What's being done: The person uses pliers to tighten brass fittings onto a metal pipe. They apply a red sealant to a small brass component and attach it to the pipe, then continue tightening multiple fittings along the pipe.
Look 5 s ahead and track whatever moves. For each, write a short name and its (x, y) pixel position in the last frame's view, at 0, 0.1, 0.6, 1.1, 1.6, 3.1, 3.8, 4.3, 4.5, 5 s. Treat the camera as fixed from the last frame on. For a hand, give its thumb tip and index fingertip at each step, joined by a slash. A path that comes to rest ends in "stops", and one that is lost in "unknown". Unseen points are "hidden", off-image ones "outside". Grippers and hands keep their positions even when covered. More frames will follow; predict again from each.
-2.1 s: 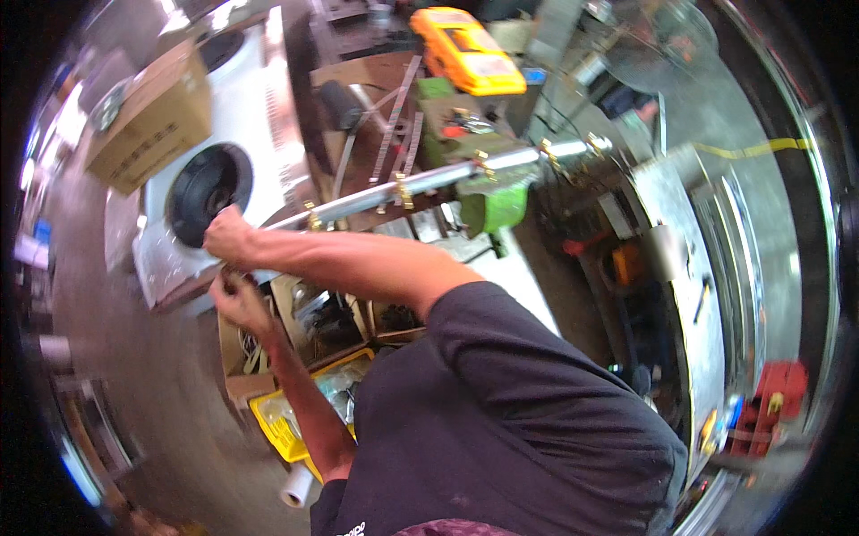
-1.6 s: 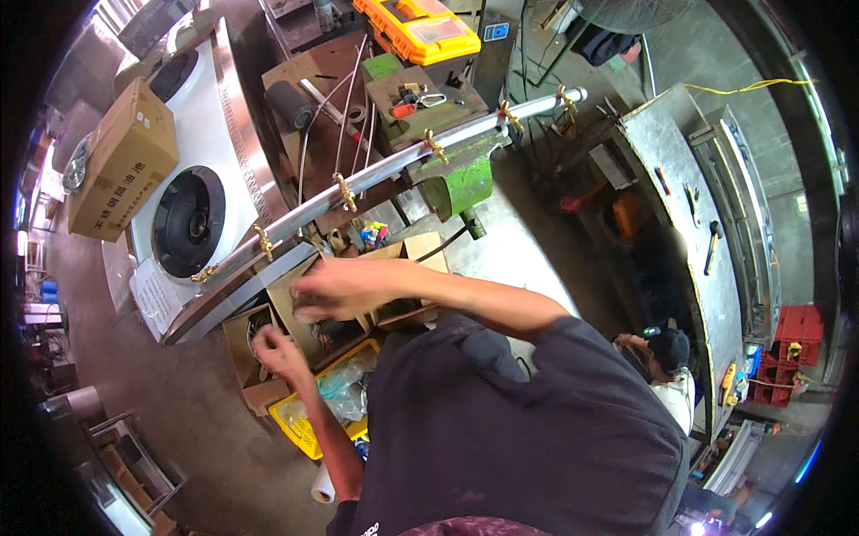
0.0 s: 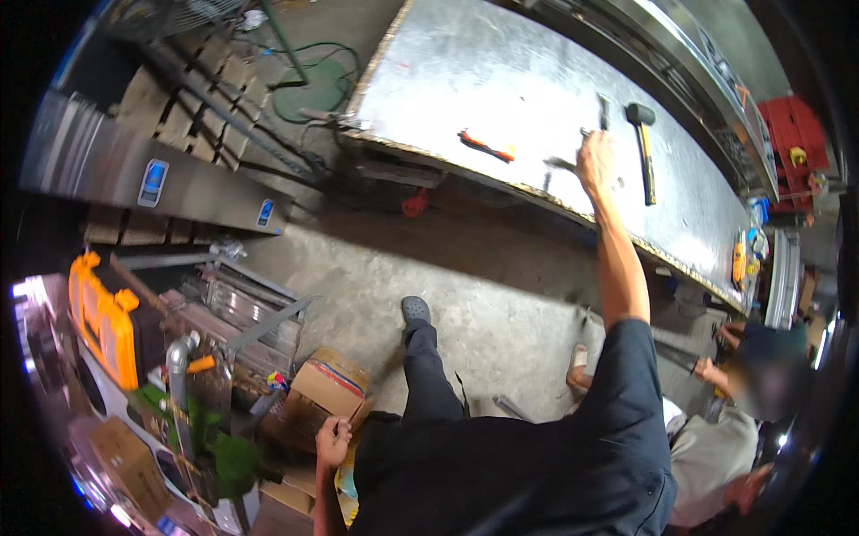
yellow-handled locking pliers: (603, 121) (607, 124) outside outside hidden outside outside outside outside outside
left hand: (344, 421)/(348, 424) (347, 422)/(352, 424) (303, 518)/(336, 512) outside outside outside outside outside outside outside
right hand: (584, 148)/(587, 140) (591, 156)/(594, 149) (366, 518)/(351, 522) outside outside outside outside outside outside outside/(229, 534)

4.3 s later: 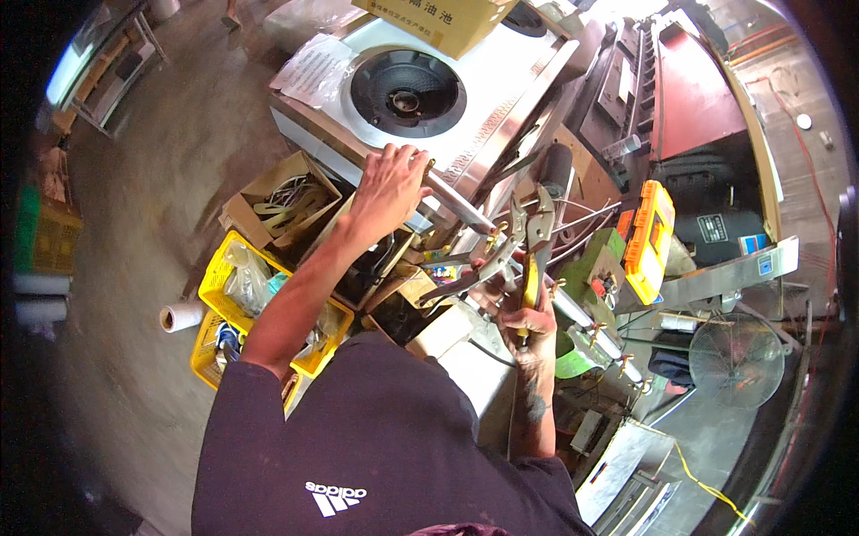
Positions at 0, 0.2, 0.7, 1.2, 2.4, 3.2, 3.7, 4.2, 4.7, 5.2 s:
yellow-handled locking pliers: (528, 255) (511, 269) (501, 263) (498, 253) (480, 293) (531, 217) (493, 189) (474, 171) stops
left hand: (426, 186)/(424, 153) (415, 187)/(424, 159) (410, 194)/(427, 167) (420, 193)/(426, 165) (443, 169)/(426, 165) (374, 215)/(419, 205) (492, 220)/(502, 231) (506, 189)/(510, 196) (511, 181)/(516, 186) (511, 172)/(514, 176)
right hand: (510, 324)/(512, 250) (495, 338)/(499, 267) (488, 329)/(494, 266) (485, 324)/(486, 258) (469, 357)/(472, 290) (548, 278)/(526, 217) (511, 196)/(494, 193) (499, 170)/(488, 169) (501, 169)/(497, 161) (501, 165)/(491, 160)

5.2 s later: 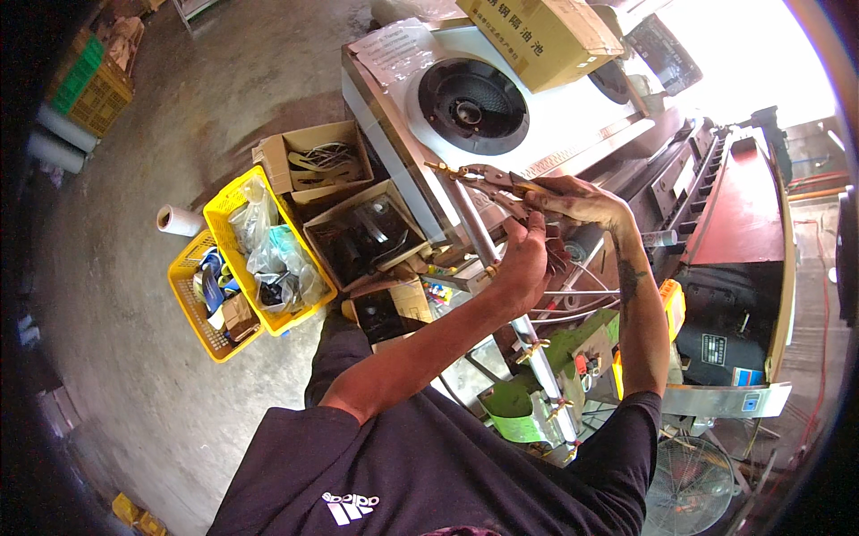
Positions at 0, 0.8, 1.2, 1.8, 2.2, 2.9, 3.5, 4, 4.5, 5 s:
yellow-handled locking pliers: (502, 190) (505, 189) (510, 186) (514, 186) (510, 186) (513, 191) (450, 218) (444, 207) (430, 159) (438, 124)
brass valve fitting: (447, 169) (447, 169) (447, 169) (447, 169) (447, 169) (451, 171) (444, 167) (458, 164) (469, 176) (468, 187)
left hand: (539, 211)/(541, 217) (539, 205)/(539, 205) (552, 196)/(553, 184) (543, 198)/(557, 190) (541, 184)/(557, 185) (537, 173)/(563, 179) (467, 218)/(484, 226) (448, 222)/(466, 225) (501, 252)/(491, 251) (496, 231)/(472, 226)
right hand: (531, 198)/(525, 192) (532, 199)/(524, 187) (539, 204)/(545, 177) (547, 201)/(564, 181) (553, 202)/(566, 187) (554, 216)/(564, 198) (434, 283)/(435, 240) (387, 272)/(378, 250) (345, 127)/(363, 121) (399, 66)/(411, 70)

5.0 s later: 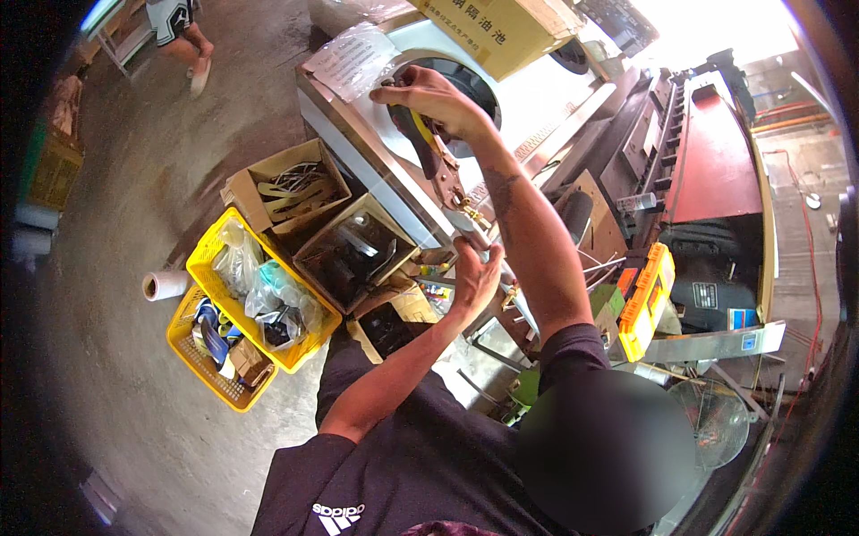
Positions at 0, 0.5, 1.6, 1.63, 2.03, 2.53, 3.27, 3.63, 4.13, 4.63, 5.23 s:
yellow-handled locking pliers: (432, 154) (424, 159) (497, 177) (499, 177) (491, 175) (493, 185) (514, 233) (500, 247) (461, 259) (430, 237) (418, 208)
brass valve fitting: (472, 214) (464, 217) (451, 207) (453, 206) (449, 206) (442, 200) (456, 208) (457, 201) (467, 202) (456, 186) (435, 157)
left hand: (499, 245)/(474, 242) (485, 234)/(464, 228) (487, 230)/(466, 226) (489, 230)/(468, 227) (484, 227)/(466, 224) (484, 221)/(468, 220) (500, 260)/(487, 262) (530, 252)/(531, 263) (485, 276)/(477, 284) (433, 272)/(407, 244) (393, 231)/(389, 205)
right hand: (381, 98)/(392, 97) (382, 92)/(371, 97) (543, 137)/(542, 137) (546, 142)/(545, 140) (526, 149)/(522, 147) (520, 189)/(539, 172) (534, 261)/(565, 260) (515, 285)/(545, 290) (460, 301)/(448, 310) (401, 313)/(390, 309) (567, 335)/(582, 325)

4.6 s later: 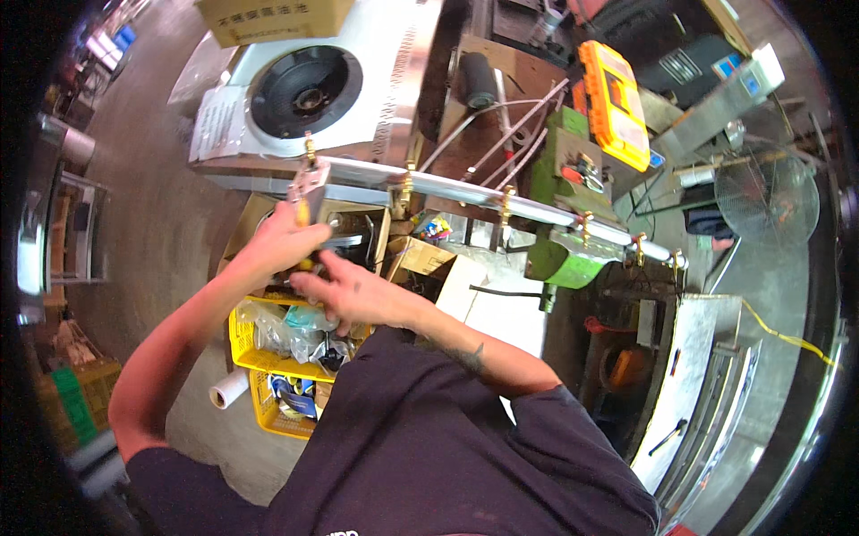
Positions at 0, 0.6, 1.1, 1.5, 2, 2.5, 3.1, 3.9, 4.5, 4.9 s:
yellow-handled locking pliers: (306, 204) (282, 192) (251, 187) (239, 170) (237, 142) (253, 138) (265, 132) (315, 132) (354, 147) (354, 167)
brass valve fitting: (310, 147) (296, 148) (291, 140) (289, 142) (290, 138) (306, 150) (323, 166) (302, 185) (300, 163) (298, 161)
left hand: (322, 227)/(302, 222) (276, 224)/(258, 210) (228, 219)/(227, 198) (211, 185)/(228, 162) (213, 137)/(237, 123) (231, 123)/(251, 112) (243, 130)/(227, 96) (361, 75)/(341, 91) (454, 130)/(431, 129) (460, 184)/(437, 181)
right hand: (296, 281)/(305, 283) (519, 182)/(525, 162) (524, 181)/(526, 164) (535, 182)/(534, 167) (541, 177)/(540, 157) (540, 180)/(540, 164) (539, 184)/(537, 172) (524, 195)/(523, 176) (521, 185)/(526, 171) (525, 183)/(528, 168)

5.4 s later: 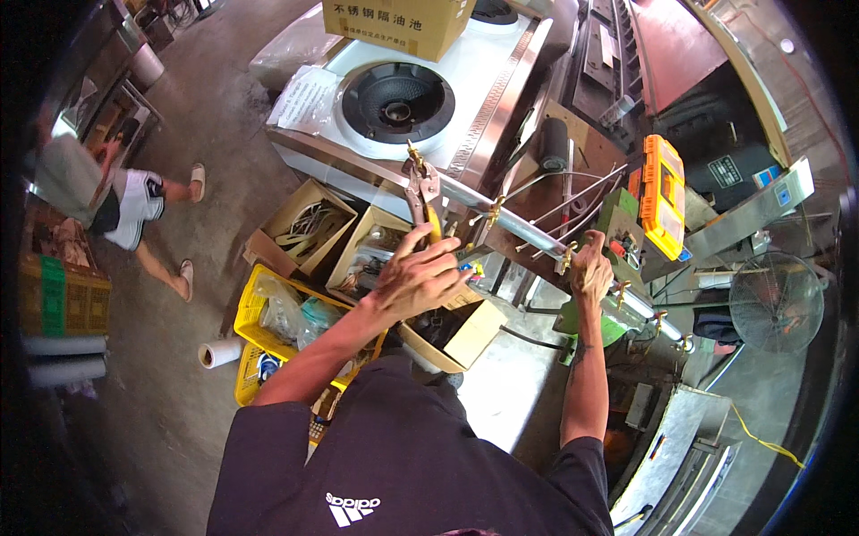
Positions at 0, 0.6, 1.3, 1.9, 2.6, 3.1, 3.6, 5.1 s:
yellow-handled locking pliers: (424, 204) (419, 214) (389, 210) (367, 201) (330, 162) (321, 132) (334, 126) (370, 145)
brass valve fitting: (413, 154) (414, 158) (418, 157) (414, 155) (400, 157) (377, 143) (375, 153) (409, 199)
left hand: (466, 278)/(447, 280) (425, 253)/(400, 243) (344, 237)/(335, 234) (299, 226)/(305, 219) (277, 138)/(283, 135) (292, 95)/(300, 92) (321, 74)/(327, 73) (366, 73)/(365, 81)
right hand: (581, 245)/(593, 237) (575, 244)/(591, 233) (585, 246)/(590, 233) (585, 244)/(589, 231) (585, 247)/(590, 231) (583, 241)/(592, 225) (584, 246)/(592, 231) (577, 263)/(581, 250)

